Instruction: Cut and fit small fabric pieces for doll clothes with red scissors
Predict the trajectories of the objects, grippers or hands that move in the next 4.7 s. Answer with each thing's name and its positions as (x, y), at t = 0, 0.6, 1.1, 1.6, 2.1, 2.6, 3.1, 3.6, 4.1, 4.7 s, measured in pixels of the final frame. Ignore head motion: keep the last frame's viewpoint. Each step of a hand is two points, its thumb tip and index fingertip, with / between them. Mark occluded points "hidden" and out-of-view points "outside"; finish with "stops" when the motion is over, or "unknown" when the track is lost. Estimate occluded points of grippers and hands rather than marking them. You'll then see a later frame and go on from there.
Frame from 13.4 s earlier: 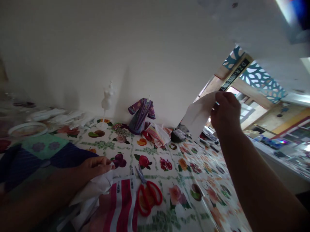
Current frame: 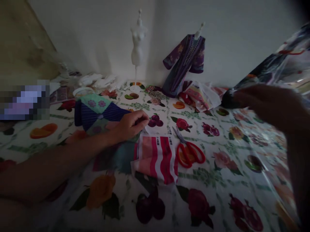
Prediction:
pink striped fabric piece: (156, 158) (155, 158) (155, 152) (154, 158) (152, 161) (153, 158) (155, 156) (157, 153) (156, 154) (152, 144)
left hand: (148, 122)/(148, 122) (151, 139)/(149, 139) (153, 130)/(150, 129) (154, 146)/(142, 149) (154, 142)/(151, 140) (153, 133)/(149, 132) (152, 129)/(147, 129) (154, 126)/(151, 130) (156, 132)/(154, 136) (150, 118)/(144, 120)

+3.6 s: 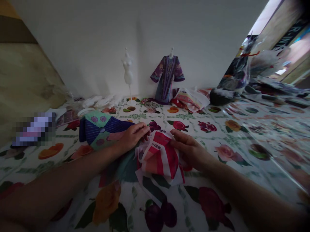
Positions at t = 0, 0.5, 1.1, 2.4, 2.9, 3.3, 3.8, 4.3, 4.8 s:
pink striped fabric piece: (159, 156) (158, 157) (152, 148) (151, 141) stops
left hand: (151, 129)/(150, 133) (153, 133)/(152, 138) (146, 122)/(141, 125) (142, 119)/(138, 125) (141, 118)/(138, 123) (141, 118)/(139, 121) (141, 119)/(139, 123) stops
right hand: (169, 142)/(168, 136) (162, 149)/(159, 143) (161, 153)/(161, 153) (169, 136)/(169, 134) (169, 134)/(167, 131) (169, 135)/(167, 133) (168, 136)/(169, 139) (167, 137)/(168, 138) (168, 136)/(166, 137)

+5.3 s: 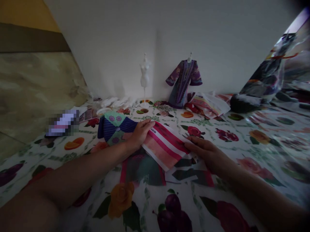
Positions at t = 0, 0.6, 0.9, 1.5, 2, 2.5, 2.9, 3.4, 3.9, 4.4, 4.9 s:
pink striped fabric piece: (166, 145) (166, 145) (166, 146) (165, 145) (162, 141) (162, 141) (164, 134) (174, 135) (186, 137) stops
left hand: (157, 121)/(153, 127) (157, 121)/(153, 127) (157, 122)/(154, 127) (156, 121)/(153, 123) (150, 118)/(147, 120) (149, 119)/(147, 120) (148, 115)/(145, 117) (153, 118)/(150, 122) (149, 117)/(152, 120) (156, 121)/(157, 126) (162, 131)/(162, 133)
right hand: (184, 142)/(181, 139) (184, 141)/(182, 139) (183, 142)/(182, 143) (184, 142)/(182, 141) (185, 140)/(182, 139) (185, 141)/(181, 141) (189, 141)/(187, 140) (204, 146)/(203, 134) (209, 143)/(209, 131) unknown

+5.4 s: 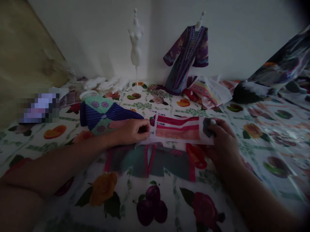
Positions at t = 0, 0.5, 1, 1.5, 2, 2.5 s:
left hand: (149, 134)/(148, 135) (150, 143)/(149, 137) (146, 133)/(146, 133) (149, 128)/(152, 127) (149, 135)/(155, 132) (149, 113)/(150, 124)

